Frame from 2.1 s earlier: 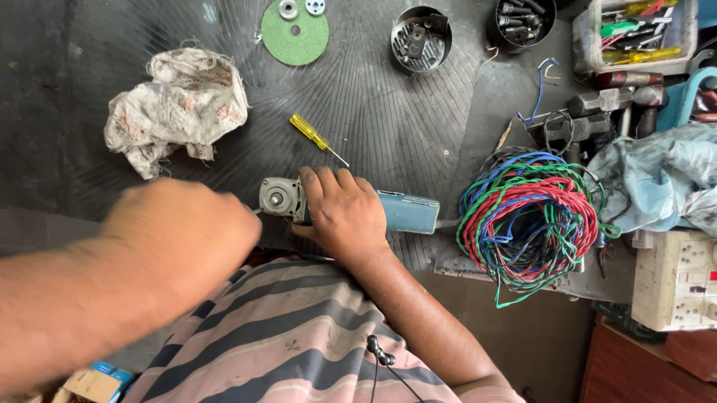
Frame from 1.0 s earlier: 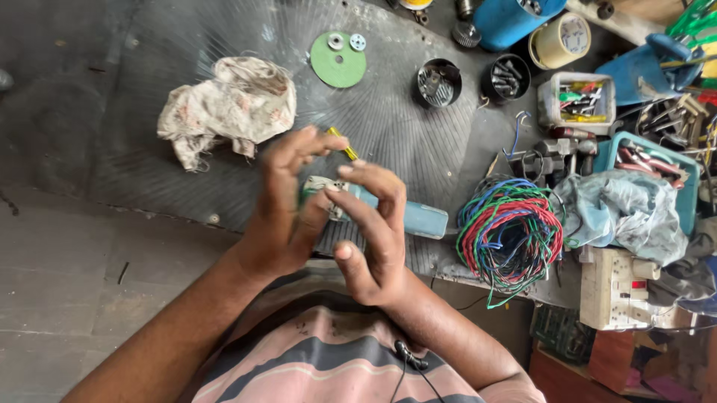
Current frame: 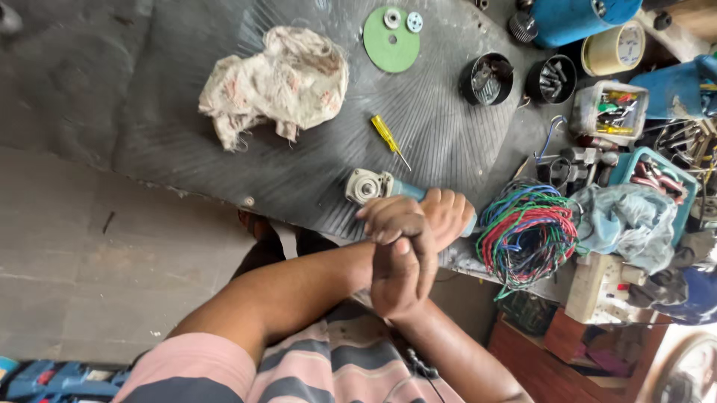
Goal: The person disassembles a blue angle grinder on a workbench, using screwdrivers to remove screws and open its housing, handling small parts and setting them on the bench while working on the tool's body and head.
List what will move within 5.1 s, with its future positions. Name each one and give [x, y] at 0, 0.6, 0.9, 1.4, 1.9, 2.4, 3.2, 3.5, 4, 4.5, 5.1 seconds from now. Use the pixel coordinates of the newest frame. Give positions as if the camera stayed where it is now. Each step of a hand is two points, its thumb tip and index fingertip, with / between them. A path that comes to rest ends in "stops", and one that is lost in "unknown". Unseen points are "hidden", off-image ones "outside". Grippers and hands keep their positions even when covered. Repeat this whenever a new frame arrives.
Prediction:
green-handled screwdriver: [374, 221] [369, 209] [407, 209] [474, 210] [440, 194] [414, 183] [371, 166] [374, 164] [373, 183] [388, 180] [409, 175]
blue angle grinder: [409, 200] [409, 202] [409, 200] [407, 203] [399, 206] [396, 198] [403, 181] [404, 178] [402, 174] [399, 204] [413, 206]
left hand: [456, 240]/[454, 230] [459, 218]/[458, 206] [468, 258]/[453, 214] [508, 238]/[466, 209] [504, 220]/[460, 200] [483, 208]/[451, 200] [454, 218]/[433, 218] [453, 204]/[436, 212] [446, 199]/[441, 208] [434, 177]/[434, 185] [371, 190]/[377, 158]
right hand: [404, 246]/[389, 238] [397, 266]/[382, 254] [396, 262]/[386, 260] [501, 214]/[455, 213] [467, 197]/[430, 194] [429, 200]/[414, 203] [422, 209]/[406, 220] [437, 199]/[419, 212] [453, 216]/[438, 226] [435, 187]/[421, 201] [495, 147]/[410, 134]

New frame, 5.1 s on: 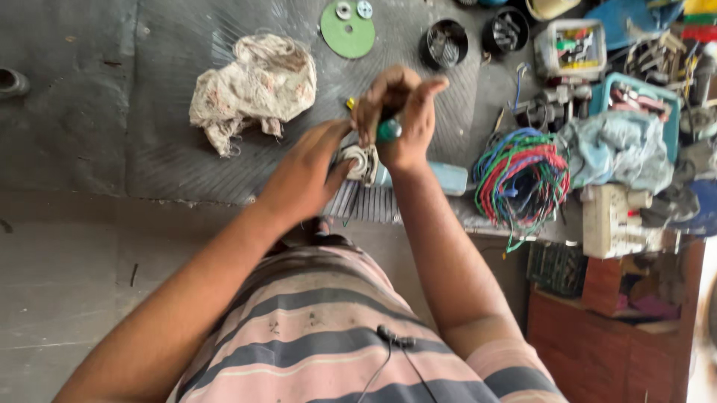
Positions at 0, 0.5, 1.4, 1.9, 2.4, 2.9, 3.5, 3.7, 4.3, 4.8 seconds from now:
green-handled screwdriver: [385, 133] [383, 141] [357, 126] [347, 129] [360, 119] [411, 120] [410, 121] [410, 121] [409, 121] [369, 157]
small metal screw: hidden hidden hidden hidden hidden hidden hidden hidden [334, 156] [461, 20]
left hand: [356, 157]/[354, 127] [365, 152]/[357, 130] [347, 146]/[352, 130] [339, 146]/[343, 131] [332, 156]/[339, 136] [329, 161]/[336, 149] [327, 158]/[333, 151] [328, 157]/[338, 147] [333, 156]/[336, 144] [457, 31]/[464, 1]
right hand: [451, 84]/[378, 99] [348, 155]/[363, 138] [341, 144]/[338, 131] [344, 145]/[339, 131] [354, 138]/[344, 124] [400, 141]/[392, 127] [397, 142]/[390, 128] [398, 142]/[391, 127] [397, 143]/[390, 127] [385, 162]/[382, 148]

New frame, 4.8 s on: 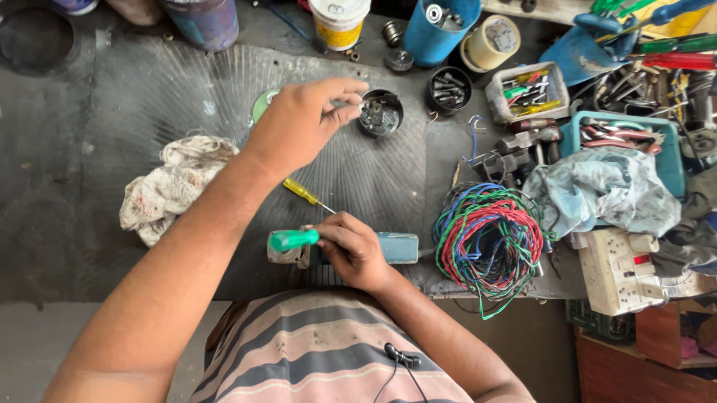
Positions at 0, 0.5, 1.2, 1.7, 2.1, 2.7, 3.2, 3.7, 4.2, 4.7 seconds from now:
green-handled screwdriver: [300, 238] [285, 263] [307, 272] [270, 281] [227, 308] [223, 319] [234, 261] [254, 251] stops
left hand: [358, 114]/[361, 85] [276, 275]/[262, 264] [297, 301]/[291, 270] [264, 305]/[249, 281] [208, 336]/[189, 323] [201, 339]/[202, 312] [238, 262]/[240, 229] [267, 256]/[256, 234] [266, 258]/[264, 235] [270, 266]/[263, 241]
right hand: [320, 240]/[311, 229] [326, 256]/[321, 250] [358, 247]/[362, 234] [298, 268]/[303, 257] [252, 295]/[253, 284] [275, 317]/[270, 307] [299, 262]/[297, 247] [275, 254]/[275, 243] stops

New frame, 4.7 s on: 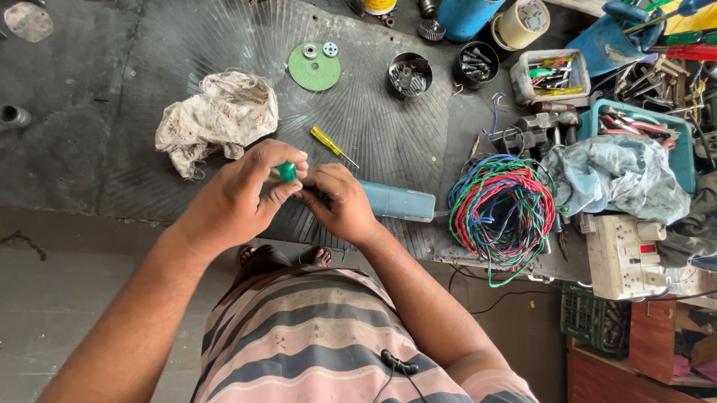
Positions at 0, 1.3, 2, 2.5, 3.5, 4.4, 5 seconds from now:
green-handled screwdriver: [288, 172] [288, 188] [282, 185] [285, 184] [294, 193] [284, 173] [292, 170]
left hand: [300, 186]/[299, 155] [305, 196]/[296, 156] [290, 200]/[300, 161] [287, 199]/[308, 159] [291, 204]/[303, 186] [292, 195]/[293, 160] [396, 233]/[411, 210]
right hand: [298, 197]/[301, 182] [307, 211]/[312, 168] [308, 210]/[311, 172] [308, 211]/[311, 171] [310, 209]/[309, 171] [306, 195]/[305, 137] [292, 173]/[289, 182]

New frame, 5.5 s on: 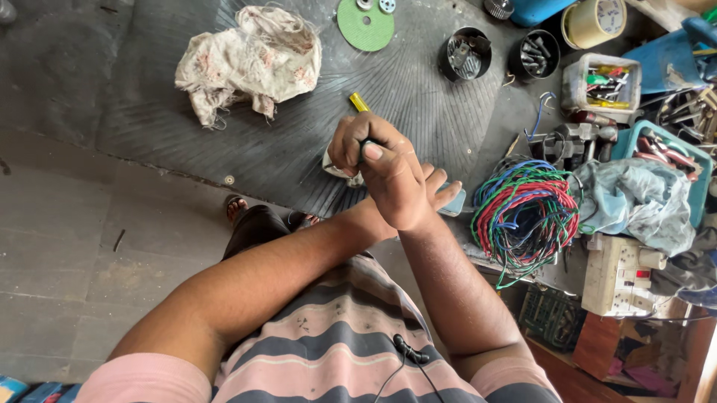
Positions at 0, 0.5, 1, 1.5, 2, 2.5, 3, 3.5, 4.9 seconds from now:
green-handled screwdriver: [365, 147] [360, 154] [353, 156] [361, 163] [369, 170] [377, 178] [347, 170] [342, 160] [333, 146]
left hand: [454, 193]/[477, 165] [456, 196]/[482, 166] [449, 198]/[475, 169] [436, 208]/[457, 179] [450, 188]/[443, 179] [381, 237]/[389, 238] [318, 172]/[336, 160] [339, 176]/[338, 150] [340, 166]/[326, 150]
right hand: [372, 151]/[356, 159] [365, 163]/[352, 171] [360, 161]/[341, 167] [355, 177]/[343, 175] [382, 172]/[381, 179] [387, 145]/[366, 173] [388, 171]/[334, 141] [320, 172]/[341, 161] [328, 164]/[334, 155]

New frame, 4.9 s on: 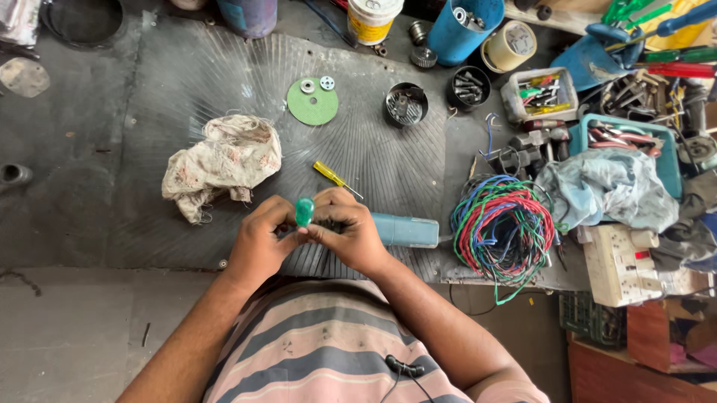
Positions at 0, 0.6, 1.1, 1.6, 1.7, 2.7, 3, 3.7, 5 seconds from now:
green-handled screwdriver: [304, 214] [419, 173] [418, 196] [387, 191] stops
metal gearbox cover with spindle and gear: [313, 223] [313, 223] [313, 223] [313, 223] [313, 223] [309, 203] [300, 191] [353, 103] [368, 92]
small metal screw: hidden [301, 235] [342, 145] [406, 98] hidden hidden hidden hidden hidden
left hand: [315, 229]/[299, 218] [305, 235]/[298, 228] [357, 148]/[355, 138] [421, 105]/[425, 82] [395, 149]/[386, 136] [306, 199]/[302, 187] [285, 167]/[292, 170] [383, 80]/[370, 69] [246, 172]/[237, 154]
right hand: [304, 230]/[307, 221] [422, 189]/[416, 184] [429, 211]/[430, 204] [408, 207]/[409, 195] [403, 215]/[405, 203] [338, 253]/[345, 204] stops

